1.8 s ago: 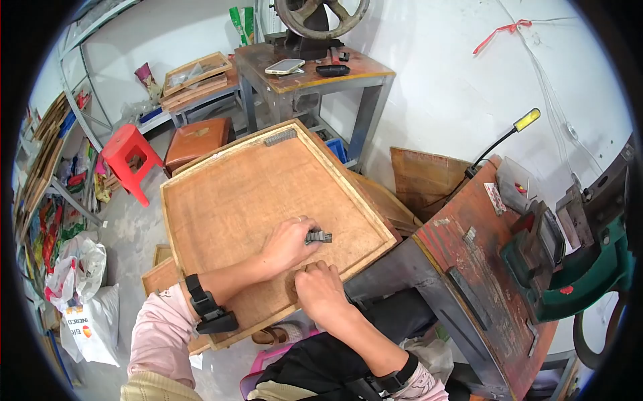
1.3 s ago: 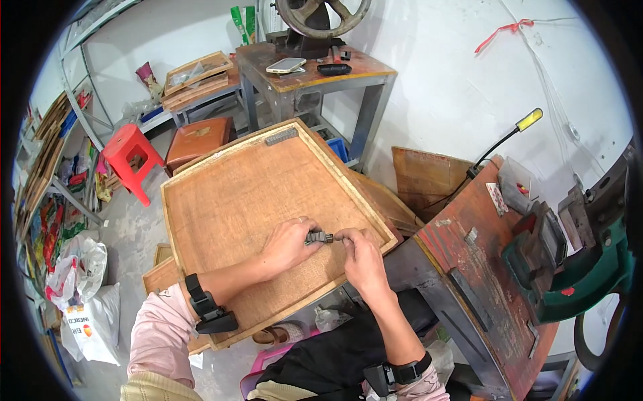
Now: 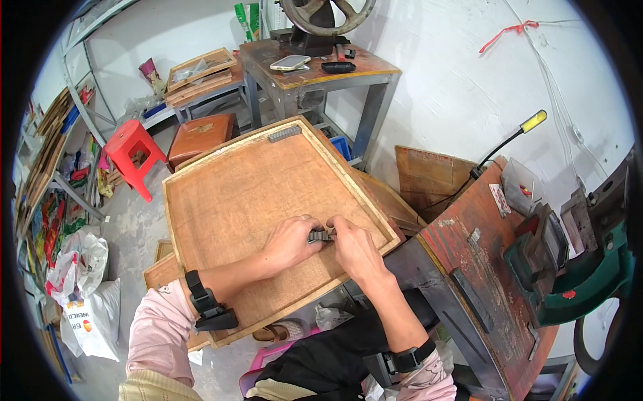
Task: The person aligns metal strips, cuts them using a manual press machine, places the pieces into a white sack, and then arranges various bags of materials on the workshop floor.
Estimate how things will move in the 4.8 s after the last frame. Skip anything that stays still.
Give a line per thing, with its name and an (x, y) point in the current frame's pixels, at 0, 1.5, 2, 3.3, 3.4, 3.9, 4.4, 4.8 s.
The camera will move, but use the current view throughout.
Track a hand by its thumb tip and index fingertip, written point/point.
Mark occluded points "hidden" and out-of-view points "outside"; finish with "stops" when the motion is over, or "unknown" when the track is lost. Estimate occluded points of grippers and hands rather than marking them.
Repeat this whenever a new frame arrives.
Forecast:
bunch of metal watch-band strips: (320, 236) (312, 234) (322, 226) (295, 133) (294, 135) (292, 135) (294, 134) (300, 147)
left hand: (319, 240)/(317, 230) (313, 231)/(315, 225) (317, 228)/(322, 217) (295, 141)/(286, 123) (293, 140)/(285, 124) (293, 139)/(287, 123) (296, 140)/(292, 125) (299, 150)/(294, 137)
right hand: (342, 233)/(336, 224) (339, 240)/(334, 226) (346, 243)/(354, 221) (447, 350)/(451, 345) stops

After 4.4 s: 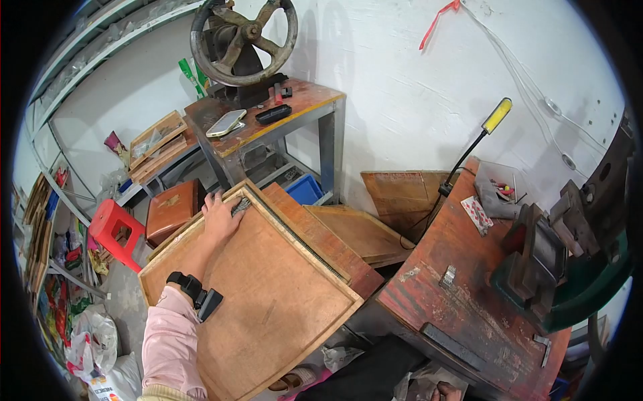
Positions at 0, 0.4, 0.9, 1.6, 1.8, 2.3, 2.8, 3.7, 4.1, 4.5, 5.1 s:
bunch of metal watch-band strips: (239, 207) (247, 218) (258, 228) (515, 368) (515, 368) (516, 352) (519, 347) (547, 311) (546, 257) (545, 241) (543, 242)
left hand: (242, 212)/(235, 197) (247, 223)/(240, 209) (269, 234)/(266, 227) (516, 375)/(533, 355) (513, 374)/(530, 356) (508, 357)/(537, 334) (518, 354)/(543, 331) (545, 330)/(577, 298) (550, 261)/(562, 196) (545, 241)/(554, 186) (456, 346)/(472, 320)
right hand: (440, 391)/(442, 385) (441, 392)/(443, 386) (473, 398)/(478, 394) (522, 380)/(543, 361) (552, 367)/(545, 351) (523, 370)/(542, 349) (526, 362)/(543, 341) (563, 340)/(587, 310) (560, 280)/(588, 261) (559, 257)/(583, 241) (565, 255)/(581, 244)

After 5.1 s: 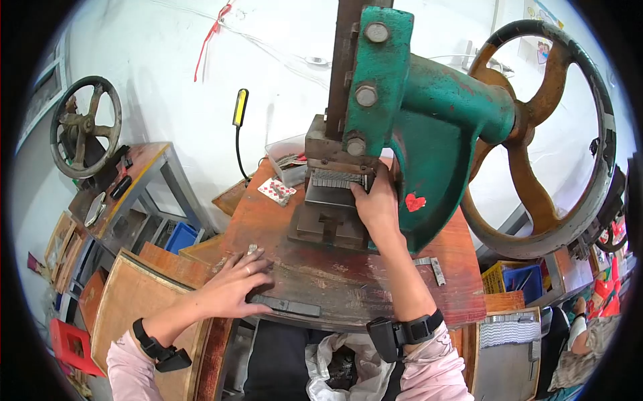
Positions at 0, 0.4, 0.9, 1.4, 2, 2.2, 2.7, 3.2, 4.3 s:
dark flat metal bar: (285, 306) (315, 208) (330, 187) (330, 185) (329, 186) (321, 185) (321, 185) (319, 187) (287, 264)
left hand: (269, 306)/(270, 279) (290, 214)/(288, 198) (321, 192)/(310, 174) (320, 190)/(309, 169) (317, 188)/(281, 163) (319, 185)/(281, 178) (315, 186)/(304, 180) (316, 181)/(302, 174) (346, 203)/(337, 164)
right hand: (357, 179)/(377, 158) (359, 183)/(379, 161) (439, 261)/(452, 229) (526, 249)/(534, 219) (558, 50)/(573, 59) (576, 85)/(584, 89) (589, 147)/(587, 159) (540, 227)/(557, 218) (567, 61)/(575, 81)

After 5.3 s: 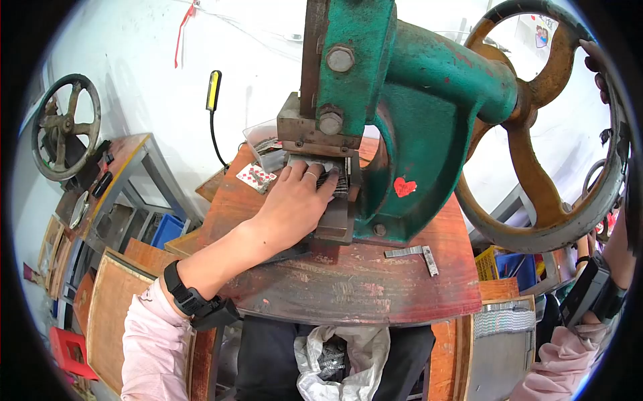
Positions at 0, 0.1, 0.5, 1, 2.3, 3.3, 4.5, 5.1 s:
bunch of metal watch-band strips: (328, 175) (327, 177) (323, 282) (316, 290) (319, 294) (318, 291) (317, 293) (321, 334)
left hand: (324, 193)/(333, 170) (323, 196)/(331, 172) (319, 297)/(328, 269) (317, 301)/(310, 254) (316, 309)/(314, 288) (316, 304)/(310, 278) (315, 303)/(309, 268) (309, 319)/(336, 312)

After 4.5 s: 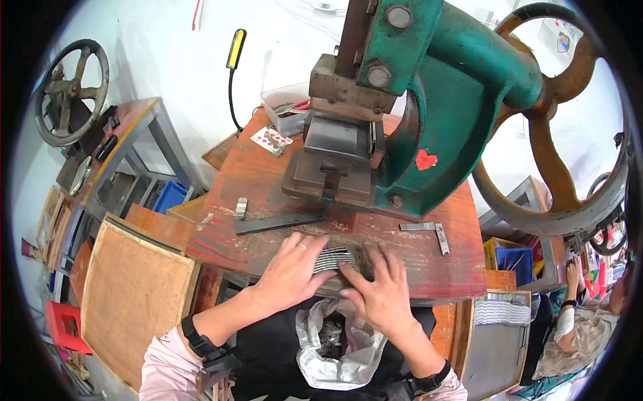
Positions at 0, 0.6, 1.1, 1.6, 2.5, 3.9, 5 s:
bunch of metal watch-band strips: (333, 261) (340, 303) (340, 340) (341, 363) (345, 368) (261, 368) (328, 363)
left hand: (329, 271)/(326, 233) (330, 285)/(356, 279) (326, 318)/(356, 309) (342, 366)/(357, 349) (349, 384)/(361, 352) (263, 369)/(268, 352) (337, 366)/(336, 352)
right hand: (344, 290)/(344, 263) (388, 258)/(393, 251) (389, 270)/(395, 264) (371, 353)/(369, 340) (375, 362)/(370, 358) (294, 369)/(294, 346) (378, 346)/(368, 357)

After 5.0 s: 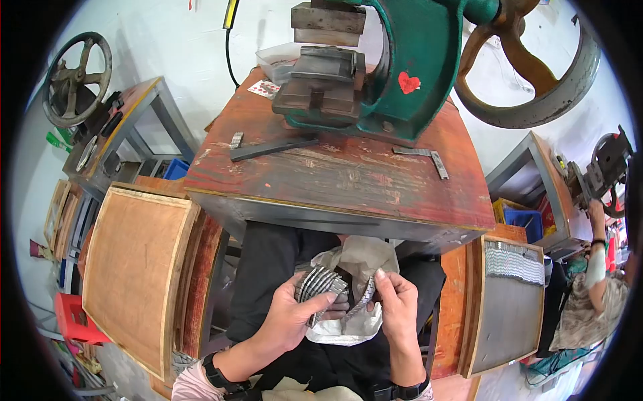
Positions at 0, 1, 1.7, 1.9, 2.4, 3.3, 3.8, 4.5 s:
single metal watch-band strip: (368, 292) (340, 291) (373, 300) (375, 298) (362, 292) (348, 294) (342, 291) (341, 288)
left hand: (331, 290)/(330, 276) (325, 285)/(335, 283) (326, 290)/(336, 287) (335, 291)/(342, 286) (354, 305)/(353, 281) (324, 297)/(324, 284) (316, 294)/(317, 286) (307, 283)/(317, 281)
right hand: (378, 270)/(368, 287) (347, 283)/(360, 301) (373, 270)/(378, 294) (378, 266)/(377, 290) (367, 266)/(359, 284) (357, 299)/(364, 289) (348, 298)/(354, 289) (348, 291)/(352, 281)

